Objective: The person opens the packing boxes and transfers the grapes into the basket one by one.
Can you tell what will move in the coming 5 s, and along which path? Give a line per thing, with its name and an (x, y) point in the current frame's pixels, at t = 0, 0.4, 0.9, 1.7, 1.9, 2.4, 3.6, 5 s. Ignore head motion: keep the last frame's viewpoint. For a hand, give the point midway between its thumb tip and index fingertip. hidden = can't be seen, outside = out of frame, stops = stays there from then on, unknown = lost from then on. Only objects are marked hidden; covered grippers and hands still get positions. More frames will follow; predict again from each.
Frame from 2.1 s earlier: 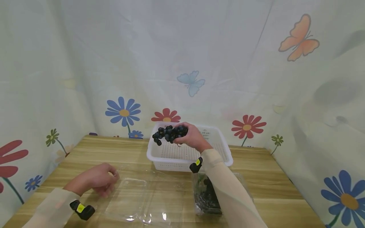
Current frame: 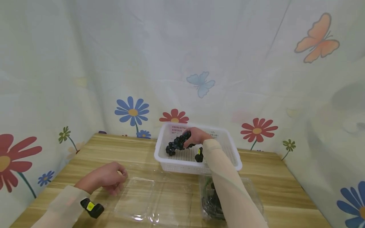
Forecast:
small bunch of dark grapes: (178, 143) (179, 147) (180, 149) (181, 149) stops
left hand: (125, 177) (125, 177) (125, 176) (124, 178) (123, 178) (123, 175) (165, 172) (192, 194)
right hand: (179, 140) (181, 144) (182, 147) (184, 145) (185, 144) (192, 137) (201, 145) (211, 183)

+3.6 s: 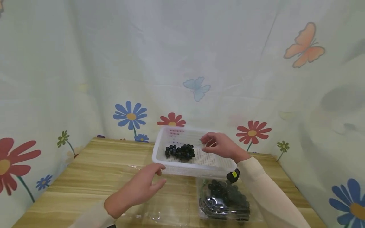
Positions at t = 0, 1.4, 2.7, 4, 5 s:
left hand: (163, 173) (189, 194) (195, 197) stops
right hand: (197, 146) (207, 183) (208, 202) (203, 200) (203, 196)

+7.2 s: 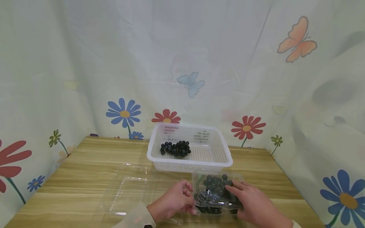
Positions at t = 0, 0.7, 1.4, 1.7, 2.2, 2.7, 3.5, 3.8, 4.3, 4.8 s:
large bunch of dark grapes with a leaf: (217, 195) (217, 195) (218, 196) (218, 200) (218, 201) (215, 208) (210, 208) stops
clear plastic clamshell box: (218, 192) (219, 193) (219, 192) (220, 193) (221, 196) (222, 196) (231, 198) (233, 202) stops
left hand: (191, 195) (191, 196) (190, 196) (189, 194) (187, 192) (186, 191) (186, 182) (187, 178) (180, 179) (179, 207)
right hand: (228, 197) (227, 197) (228, 196) (229, 190) (233, 181) (242, 179) (260, 183) (263, 194) (262, 198) (258, 197)

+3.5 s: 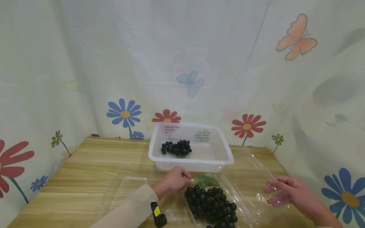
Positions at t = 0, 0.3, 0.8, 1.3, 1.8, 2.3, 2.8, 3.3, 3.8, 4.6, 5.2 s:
large bunch of dark grapes with a leaf: (212, 205) (213, 206) (212, 205) (212, 204) (212, 203) (211, 197) stops
left hand: (187, 181) (188, 177) (182, 178) (181, 205) (188, 202) (186, 188) (187, 188) (186, 190) stops
right hand: (262, 181) (264, 192) (264, 196) (259, 194) (260, 197) (258, 203) (256, 204) (256, 203) (244, 185) (213, 180) (205, 186)

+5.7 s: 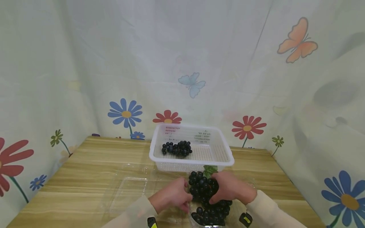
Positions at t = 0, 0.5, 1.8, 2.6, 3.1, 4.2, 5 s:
large bunch of dark grapes with a leaf: (211, 198) (211, 198) (211, 199) (212, 198) (213, 196) (216, 188) (219, 180)
right hand: (205, 190) (203, 192) (201, 192) (203, 188) (205, 177) (207, 174) (210, 167)

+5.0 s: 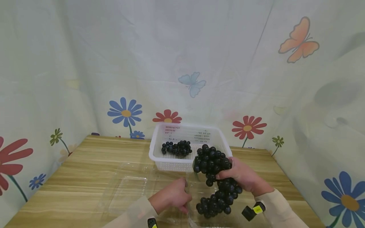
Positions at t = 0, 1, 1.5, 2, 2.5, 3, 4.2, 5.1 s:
large bunch of dark grapes with a leaf: (218, 180) (221, 161) (220, 150) (220, 142) (217, 135) (212, 133) (208, 137) (206, 142)
right hand: (210, 167) (213, 151) (214, 140) (214, 133) (213, 128) (206, 128) (204, 133) (199, 138)

